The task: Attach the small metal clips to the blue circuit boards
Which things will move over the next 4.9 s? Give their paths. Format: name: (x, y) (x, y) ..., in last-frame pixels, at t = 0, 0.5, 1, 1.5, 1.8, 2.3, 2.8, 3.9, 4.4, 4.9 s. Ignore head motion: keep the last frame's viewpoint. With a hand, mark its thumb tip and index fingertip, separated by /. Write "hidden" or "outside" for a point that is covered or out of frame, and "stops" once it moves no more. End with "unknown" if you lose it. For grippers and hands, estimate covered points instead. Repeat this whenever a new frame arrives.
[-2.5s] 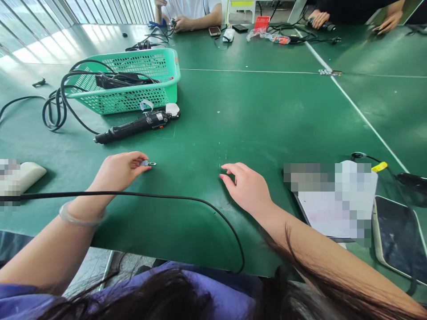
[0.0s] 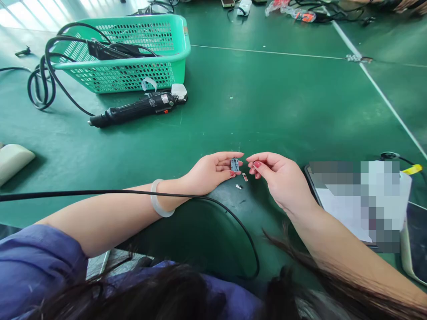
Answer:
bent silver metal clip: (254, 165) (242, 167) (239, 168) (240, 167) (239, 166) (239, 167) (238, 166) hidden hidden hidden
left hand: (237, 174)/(244, 156) (239, 176)/(246, 156) (241, 171)/(245, 157) (241, 172)/(245, 155) (242, 174)/(246, 157) (237, 175)/(246, 157) (239, 176)/(248, 159) (234, 166)/(238, 156) (235, 168)/(237, 158) (238, 170)/(235, 160)
right hand: (251, 162)/(245, 161) (241, 164)/(243, 164) (240, 162)/(240, 165) (246, 163)/(242, 168) (244, 164)/(244, 170) (243, 164)/(243, 171) (241, 166)/(243, 171) (250, 173)/(246, 178) (255, 173)/(250, 178) (255, 175)/(248, 179)

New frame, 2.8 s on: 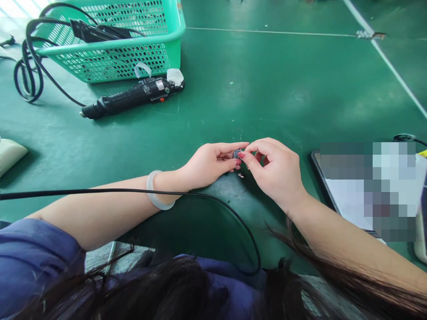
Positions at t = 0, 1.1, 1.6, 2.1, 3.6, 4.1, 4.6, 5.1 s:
small copper contact clip: (241, 175) (241, 175) (241, 175) (241, 175) (239, 175) (240, 159) hidden hidden
left hand: (241, 163)/(250, 146) (235, 153)/(240, 142) (237, 155)/(238, 145) (239, 158)/(236, 147) (243, 154)/(231, 148) (247, 173)/(231, 155) (243, 154)/(229, 148) (248, 167)/(233, 155)
right hand: (243, 153)/(245, 158) (252, 161)/(248, 166) (257, 161)/(252, 166) (257, 163)/(250, 168) (244, 173)/(242, 176) (249, 157)/(242, 161) (251, 168)/(246, 170) (258, 157)/(251, 161)

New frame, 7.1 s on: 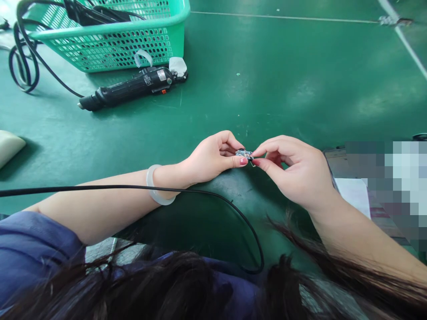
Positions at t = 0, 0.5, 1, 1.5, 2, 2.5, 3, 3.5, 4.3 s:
rectangular metal frame clip: (253, 163) (253, 163) (253, 163) (251, 161) (251, 163) (260, 152) (247, 160) (246, 156) (248, 152)
left hand: (258, 163)/(239, 152) (257, 164)/(239, 151) (254, 156)/(237, 148) (255, 158)/(237, 149) (256, 160)/(238, 149) (250, 169)/(237, 153) (251, 172)/(240, 156) (250, 165)/(238, 150) (246, 155)/(243, 145)
right hand: (255, 158)/(253, 159) (254, 158)/(251, 156) (256, 164)/(255, 162) (260, 161)/(258, 165) (258, 162)/(256, 164) (273, 151)/(264, 157) (263, 155)/(253, 164) (254, 161)/(248, 153) (250, 155)/(248, 150)

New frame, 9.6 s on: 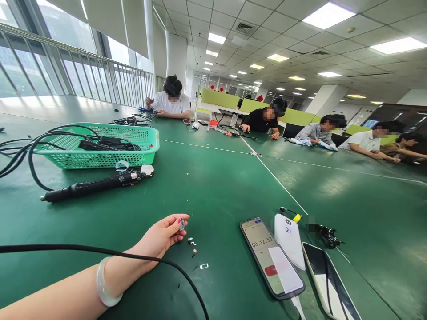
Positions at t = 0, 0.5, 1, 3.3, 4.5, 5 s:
small blue circuit board: (182, 225) (181, 226) (184, 227) (186, 227) (191, 230) (192, 231)
bent silver metal clip: (192, 243) (192, 243) (192, 243) (192, 243) (195, 232) (194, 231)
left hand: (188, 220)/(189, 218) (183, 219)/(189, 220) (188, 221)/(190, 219) (186, 223)/(191, 220) (196, 238)/(199, 220) (197, 241)/(199, 220)

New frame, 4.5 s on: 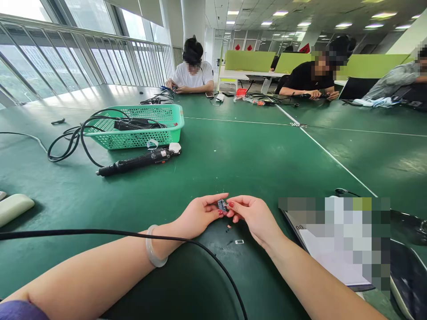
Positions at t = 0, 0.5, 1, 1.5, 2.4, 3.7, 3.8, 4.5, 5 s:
small blue circuit board: (222, 205) (223, 206) (220, 203) (222, 205) (220, 204) (218, 198) (215, 194) (224, 209) (225, 215)
small copper contact clip: (229, 227) (229, 227) (229, 227) (229, 227) (229, 227) (229, 227) (228, 227) (233, 211) (229, 217)
left hand: (228, 213)/(229, 195) (229, 216)/(230, 196) (225, 207)/(225, 193) (225, 213)/(228, 195) (225, 210)/(229, 195) (220, 200)/(217, 195) (215, 197)/(215, 192) (228, 211)/(225, 204) (234, 215)/(232, 214)
right hand: (226, 200)/(226, 204) (224, 200)/(224, 205) (227, 203)/(222, 205) (229, 202)/(225, 207) (225, 203)/(223, 205) (233, 207)/(227, 211) (231, 220)/(227, 221) (239, 205)/(232, 214) (237, 209)/(229, 220)

